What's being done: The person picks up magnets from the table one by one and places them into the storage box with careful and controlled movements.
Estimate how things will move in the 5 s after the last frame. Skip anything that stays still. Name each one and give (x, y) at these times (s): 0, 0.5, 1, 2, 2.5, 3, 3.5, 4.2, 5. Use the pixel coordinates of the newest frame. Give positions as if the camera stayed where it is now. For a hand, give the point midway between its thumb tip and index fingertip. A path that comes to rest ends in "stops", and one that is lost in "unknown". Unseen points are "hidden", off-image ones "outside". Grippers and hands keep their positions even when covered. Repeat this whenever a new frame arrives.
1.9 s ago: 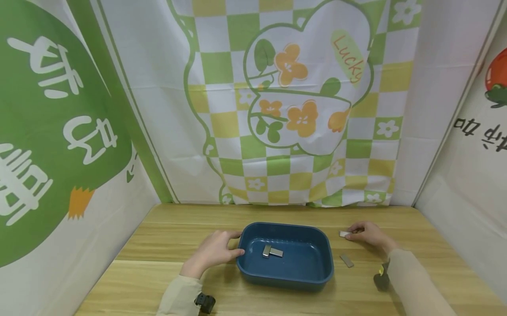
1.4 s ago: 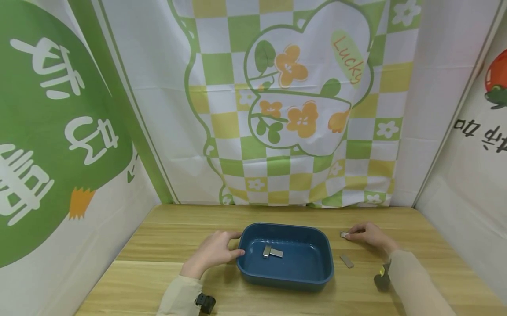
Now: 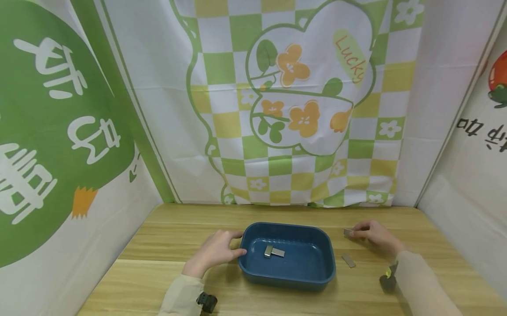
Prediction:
small silver bar magnet: (349, 233) (350, 232) (352, 231) (355, 229) (351, 229) (344, 227) (337, 226) (326, 227) (311, 229)
right hand: (341, 231) (343, 231) (346, 229) (348, 227) (345, 226) (338, 225) (331, 224) (320, 224) (306, 227)

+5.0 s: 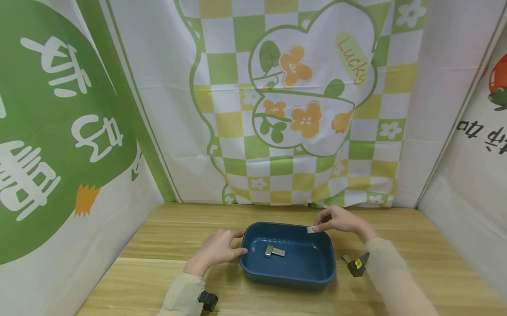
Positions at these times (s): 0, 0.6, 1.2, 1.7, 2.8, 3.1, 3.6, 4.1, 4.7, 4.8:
small silver bar magnet: (312, 229) (305, 231) (300, 233) (298, 239) (303, 250) stops
right hand: (307, 227) (299, 228) (294, 230) (294, 235) (301, 225) (304, 226) (312, 226) (319, 229) (328, 234) (329, 235)

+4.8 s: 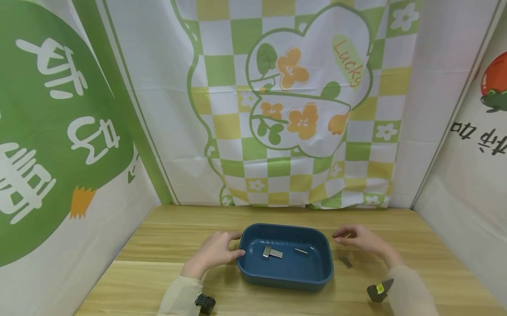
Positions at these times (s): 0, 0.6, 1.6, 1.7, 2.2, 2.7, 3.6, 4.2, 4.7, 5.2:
right hand: (327, 236) (332, 244) (338, 255) (338, 256) (336, 257) (337, 259) stops

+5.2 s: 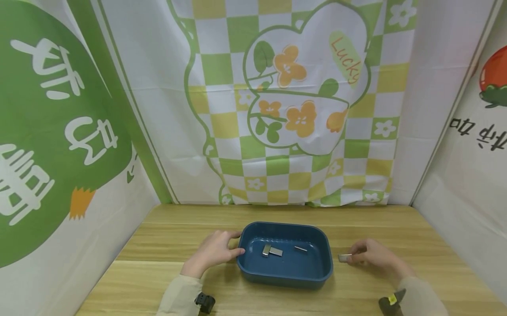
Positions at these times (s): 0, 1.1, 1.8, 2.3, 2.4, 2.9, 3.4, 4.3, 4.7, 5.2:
small silver bar magnet: (345, 258) (347, 249) (347, 243) (342, 239) (342, 238) (335, 235) (328, 232) (311, 232) (304, 234) (296, 233)
right hand: (339, 256) (341, 248) (341, 241) (336, 237) (335, 236) (330, 232) (323, 230) (306, 230) (300, 231) (292, 231)

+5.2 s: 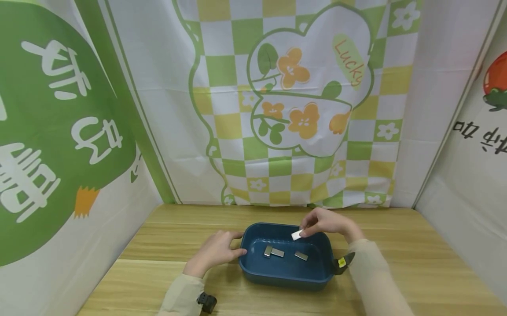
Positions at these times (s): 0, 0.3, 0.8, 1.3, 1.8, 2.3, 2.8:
small silver bar magnet: (298, 234) (295, 238) (292, 243) (291, 253) (287, 258) stops
right hand: (294, 232) (292, 235) (289, 239) (288, 247) (289, 240) (294, 232) (300, 230)

